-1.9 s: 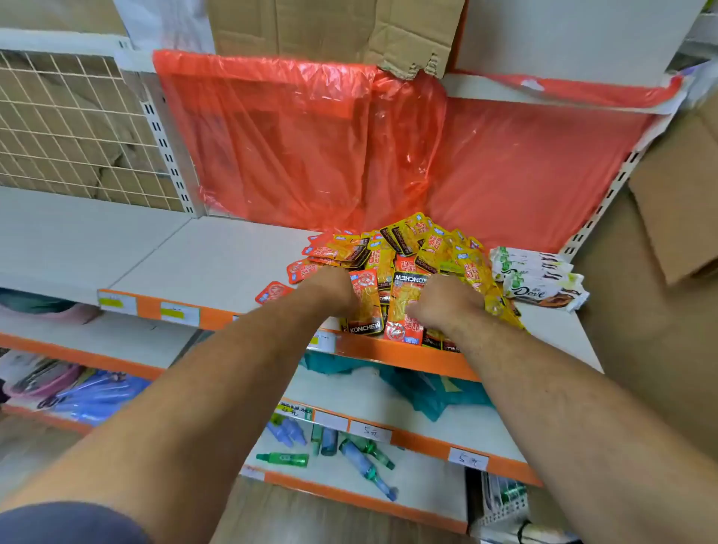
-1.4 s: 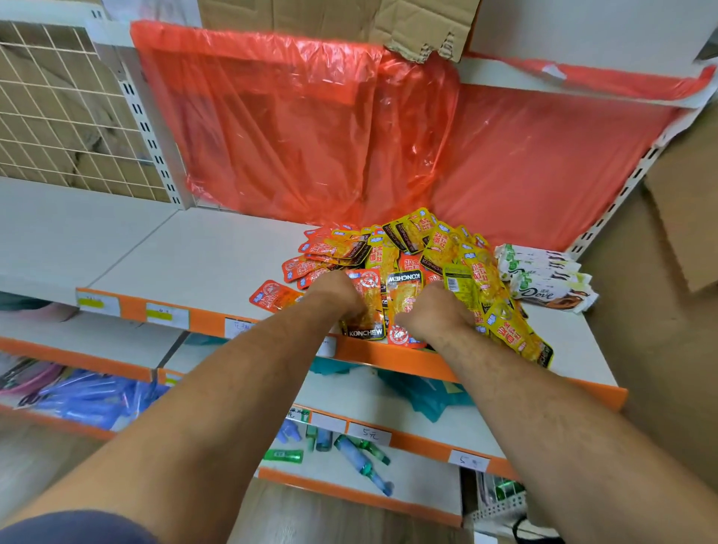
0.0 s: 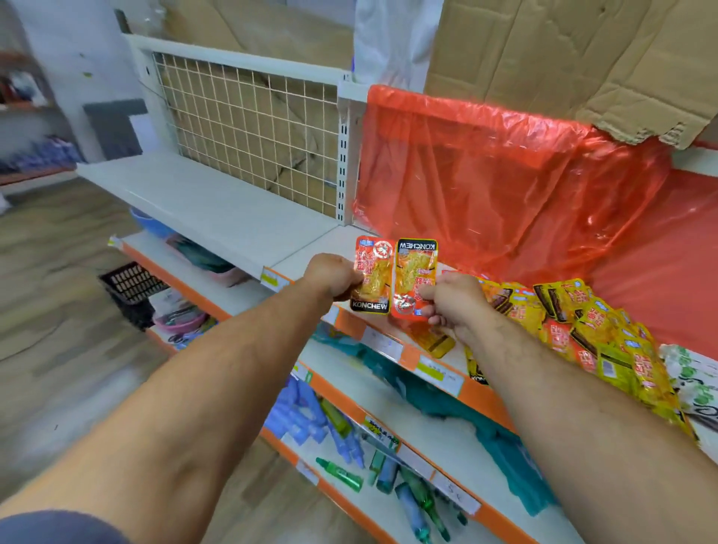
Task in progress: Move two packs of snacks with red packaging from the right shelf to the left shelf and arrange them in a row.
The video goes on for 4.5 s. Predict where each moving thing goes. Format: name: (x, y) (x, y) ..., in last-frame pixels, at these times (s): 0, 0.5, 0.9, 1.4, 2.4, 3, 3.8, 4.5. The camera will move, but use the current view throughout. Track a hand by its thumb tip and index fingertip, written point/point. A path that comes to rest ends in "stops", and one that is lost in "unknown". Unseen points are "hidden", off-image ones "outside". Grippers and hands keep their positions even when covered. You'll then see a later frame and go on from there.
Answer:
red Konchew snack pack: (372, 274) (235, 212) (193, 187) (147, 160) (88, 138) (125, 137) (145, 150) (158, 158)
red Konchew snack pack: (414, 279) (280, 218) (232, 188) (186, 163) (115, 136) (150, 136) (146, 144) (157, 149)
left hand: (364, 281)/(361, 276) (229, 220)/(227, 215) (185, 193)/(183, 186) (141, 169)/(137, 162) (87, 144)/(81, 138) (124, 140)/(122, 136) (143, 149)/(143, 149) (153, 153)/(156, 154)
right hand: (421, 292)/(428, 291) (288, 230)/(290, 230) (239, 196)/(238, 198) (193, 169)/(193, 170) (122, 142)/(121, 141) (154, 142)/(153, 141) (146, 148)/(145, 148) (157, 153)/(155, 153)

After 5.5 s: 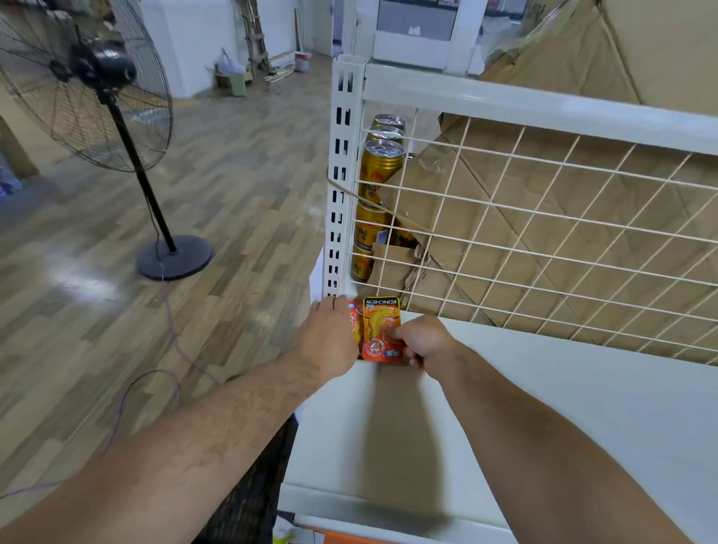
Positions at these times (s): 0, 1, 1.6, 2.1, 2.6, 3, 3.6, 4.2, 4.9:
red Konchew snack pack: (381, 329) (377, 333) (379, 335) (386, 357) (410, 363) (378, 335) (374, 331) (369, 324) (369, 324)
left hand: (345, 334)/(347, 303) (361, 327)/(359, 292) (355, 343)/(365, 293) (337, 336)/(348, 291) (355, 325)/(354, 286) (344, 332)/(347, 291) (350, 328)/(351, 290) (430, 367)/(432, 324) outside
right hand: (388, 335)/(401, 340) (386, 331)/(399, 339) (401, 366)/(381, 335) (409, 361)/(374, 332) (402, 348)/(412, 346) (386, 328)/(395, 331) (393, 318)/(401, 308) (452, 394)/(472, 349) outside

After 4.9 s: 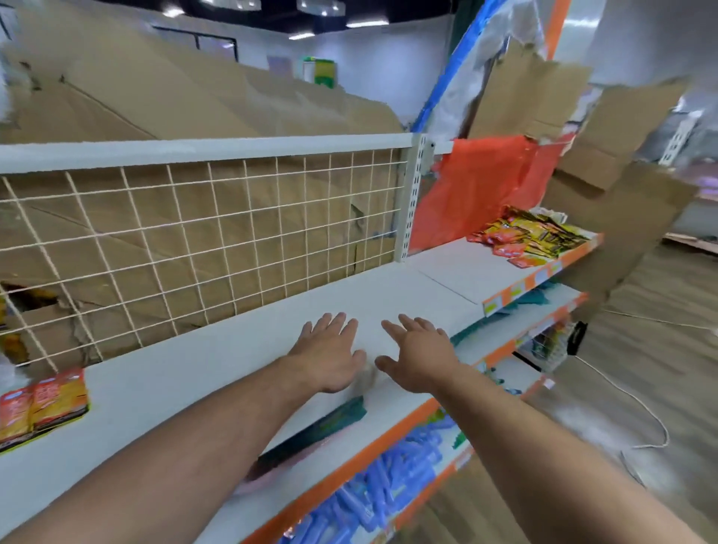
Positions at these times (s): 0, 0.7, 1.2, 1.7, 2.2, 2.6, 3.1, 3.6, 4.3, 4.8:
red Konchew snack pack: hidden hidden hidden hidden hidden hidden (508, 234) (482, 239) (406, 279) (311, 316)
red Konchew snack pack: hidden hidden hidden hidden hidden (509, 235) (513, 228) (489, 234) (415, 273) (325, 301)
left hand: (364, 345)/(356, 314) (501, 299)/(489, 277) (517, 256)/(509, 242) (516, 242)/(505, 232) (507, 241)/(501, 243) (508, 241)/(500, 244) (505, 232)/(509, 230) (482, 245)/(484, 238) (401, 282)/(402, 278) (307, 323)/(306, 315)
right hand: (377, 353)/(386, 314) (511, 307)/(514, 280) (521, 265)/(523, 247) (521, 244)/(519, 237) (510, 234)/(501, 227) (515, 241)/(515, 233) (511, 228)/(513, 231) (490, 237)/(496, 239) (415, 274)/(416, 274) (326, 303)/(331, 299)

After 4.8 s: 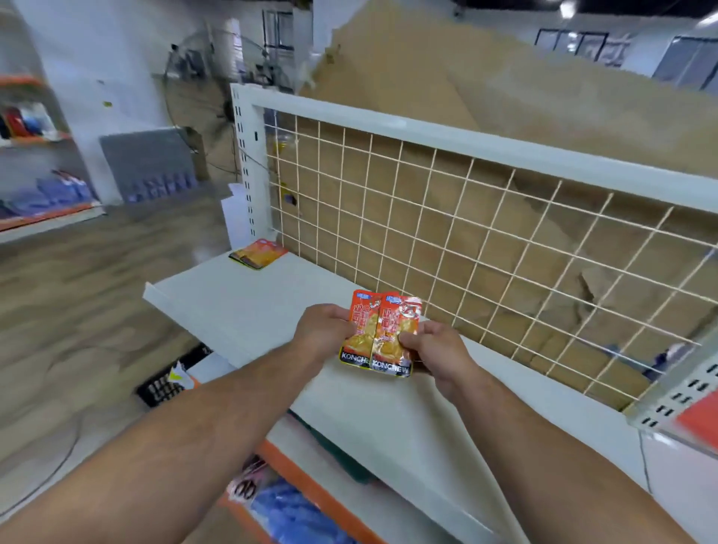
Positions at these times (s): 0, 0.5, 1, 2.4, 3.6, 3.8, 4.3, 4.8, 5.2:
red Konchew snack pack: (360, 329) (312, 283) (285, 264) (278, 262) (274, 258) stops
red Konchew snack pack: (395, 334) (343, 285) (308, 267) (289, 263) stops
left hand: (353, 331)/(356, 324) (305, 280)/(303, 274) (275, 258)/(275, 257) (270, 246)/(267, 247) (274, 248)/(283, 237) (292, 262)/(305, 248) (383, 329)/(401, 309) (626, 539)/(636, 484) outside
right hand: (397, 338)/(401, 338) (344, 289)/(347, 287) (310, 273)/(308, 269) (290, 266)/(289, 266) (291, 257)/(303, 271) (298, 271)/(322, 265) (387, 354)/(426, 336) outside outside

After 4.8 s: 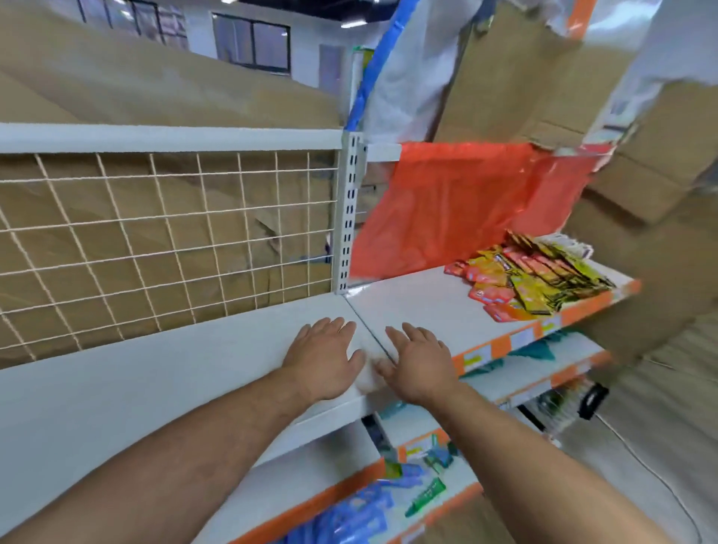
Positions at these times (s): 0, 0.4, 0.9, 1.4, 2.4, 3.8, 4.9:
red Konchew snack pack: hidden hidden hidden hidden (462, 281) (224, 379) outside
red Konchew snack pack: hidden hidden hidden hidden (470, 268) (263, 369) (15, 384)
left hand: (360, 346)/(350, 318) (448, 320)/(440, 299) (482, 301)/(474, 287) (484, 288)/(458, 283) (463, 264)/(466, 268) (230, 393)/(221, 382) outside
right hand: (372, 356)/(387, 322) (458, 334)/(471, 313) (491, 316)/(494, 303) (505, 291)/(504, 290) (479, 269)/(481, 266) (280, 377)/(288, 374) (11, 383)/(17, 380)

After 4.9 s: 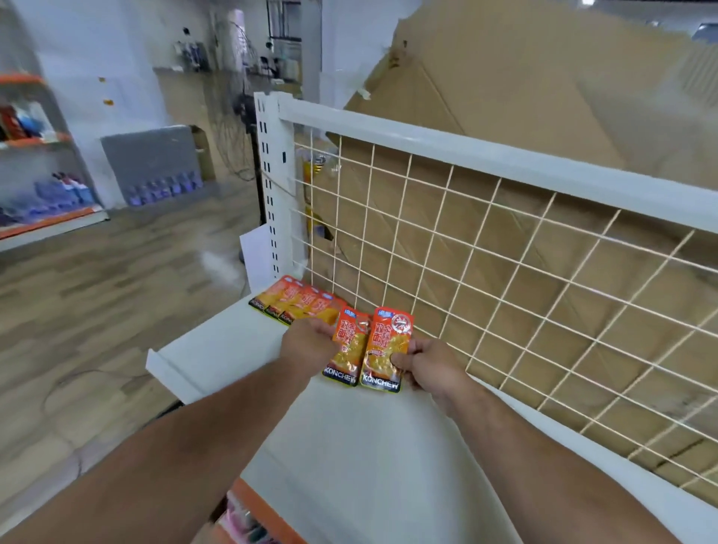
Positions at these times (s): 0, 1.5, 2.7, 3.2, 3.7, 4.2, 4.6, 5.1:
red Konchew snack pack: (348, 347) (333, 323) (328, 313) (328, 313) hidden hidden hidden hidden
red Konchew snack pack: (386, 349) (359, 340) (348, 322) (348, 322) (348, 322) hidden hidden hidden
left hand: (339, 346)/(337, 336) (324, 299)/(321, 291) (360, 336)/(372, 319) (480, 448)/(497, 410) outside outside outside outside
right hand: (391, 360)/(395, 359) (355, 341)/(355, 343) (367, 352)/(398, 342) (490, 488)/(545, 469) outside outside outside outside

